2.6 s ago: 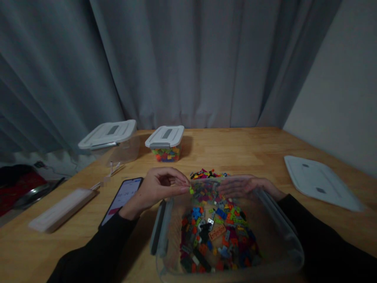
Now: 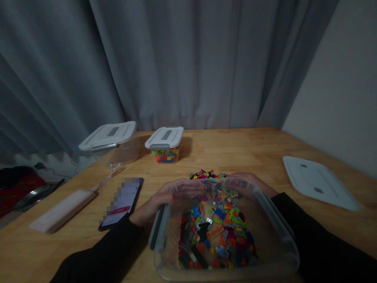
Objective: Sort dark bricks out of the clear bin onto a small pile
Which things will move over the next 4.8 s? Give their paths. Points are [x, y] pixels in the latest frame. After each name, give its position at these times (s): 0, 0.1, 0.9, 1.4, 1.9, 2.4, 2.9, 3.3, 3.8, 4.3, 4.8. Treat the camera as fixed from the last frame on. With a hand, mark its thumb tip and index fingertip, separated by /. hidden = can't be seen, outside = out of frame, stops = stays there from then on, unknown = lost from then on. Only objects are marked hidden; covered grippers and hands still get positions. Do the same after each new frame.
small gray brick: hidden hidden hidden [238, 169] [242, 180] hidden hidden hidden hidden hidden hidden

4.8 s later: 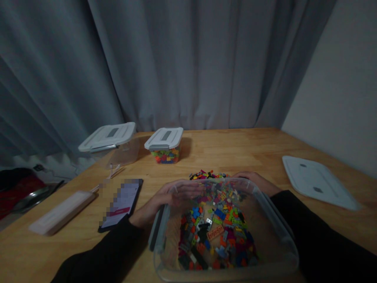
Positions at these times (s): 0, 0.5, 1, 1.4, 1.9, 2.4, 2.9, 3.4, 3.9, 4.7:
right hand: [235, 186]/[230, 184] [234, 185]/[230, 181] [235, 182]/[232, 175] [239, 172]/[237, 165] [240, 174]/[239, 168] [241, 173]/[239, 168] [238, 188]/[233, 173] [239, 195]/[233, 184] [237, 195]/[231, 183] [237, 188]/[233, 185]

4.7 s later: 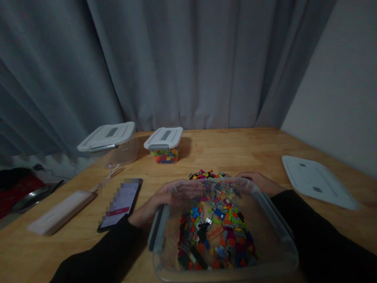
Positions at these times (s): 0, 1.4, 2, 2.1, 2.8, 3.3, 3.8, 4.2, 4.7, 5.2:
small lime green brick: hidden hidden [244, 174] [246, 179] [242, 186] hidden hidden hidden hidden hidden
right hand: [237, 188]/[233, 185] [239, 179]/[236, 175] [245, 172]/[243, 173] [245, 177]/[243, 178] [243, 184]/[241, 184] [239, 175]/[233, 170] [236, 189]/[231, 181] [236, 186]/[233, 184] stops

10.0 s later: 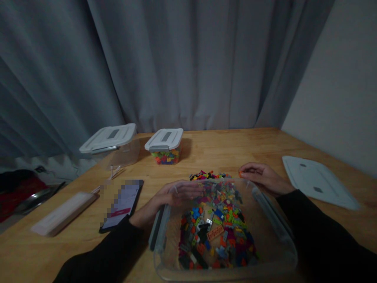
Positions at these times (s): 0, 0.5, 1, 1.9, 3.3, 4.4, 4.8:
orange angled brick: hidden hidden hidden hidden hidden [182, 178] [185, 189]
left hand: [178, 205]/[200, 185] [179, 205]/[200, 185] [180, 206]/[200, 185] [187, 187]/[189, 182] unknown
right hand: [242, 175]/[239, 172] [245, 181]/[243, 179] [243, 184]/[236, 180] [248, 196]/[220, 184] stops

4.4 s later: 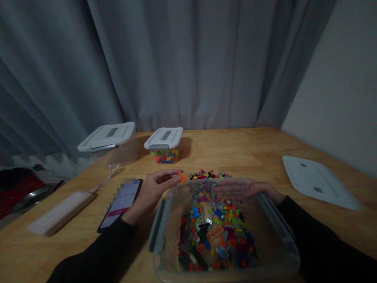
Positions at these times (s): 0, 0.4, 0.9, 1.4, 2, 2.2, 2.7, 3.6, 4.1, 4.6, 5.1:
orange angled brick: [182, 177] [186, 188] hidden hidden hidden hidden hidden hidden hidden hidden hidden
left hand: [181, 177]/[181, 172] [183, 183]/[184, 181] [179, 180]/[183, 176] [188, 188]/[191, 182] [188, 187]/[191, 185] [189, 187]/[191, 186] [189, 186]/[190, 184] [190, 186]/[191, 186] [187, 188]/[188, 185] [184, 177]/[184, 178] [179, 180]/[178, 181]

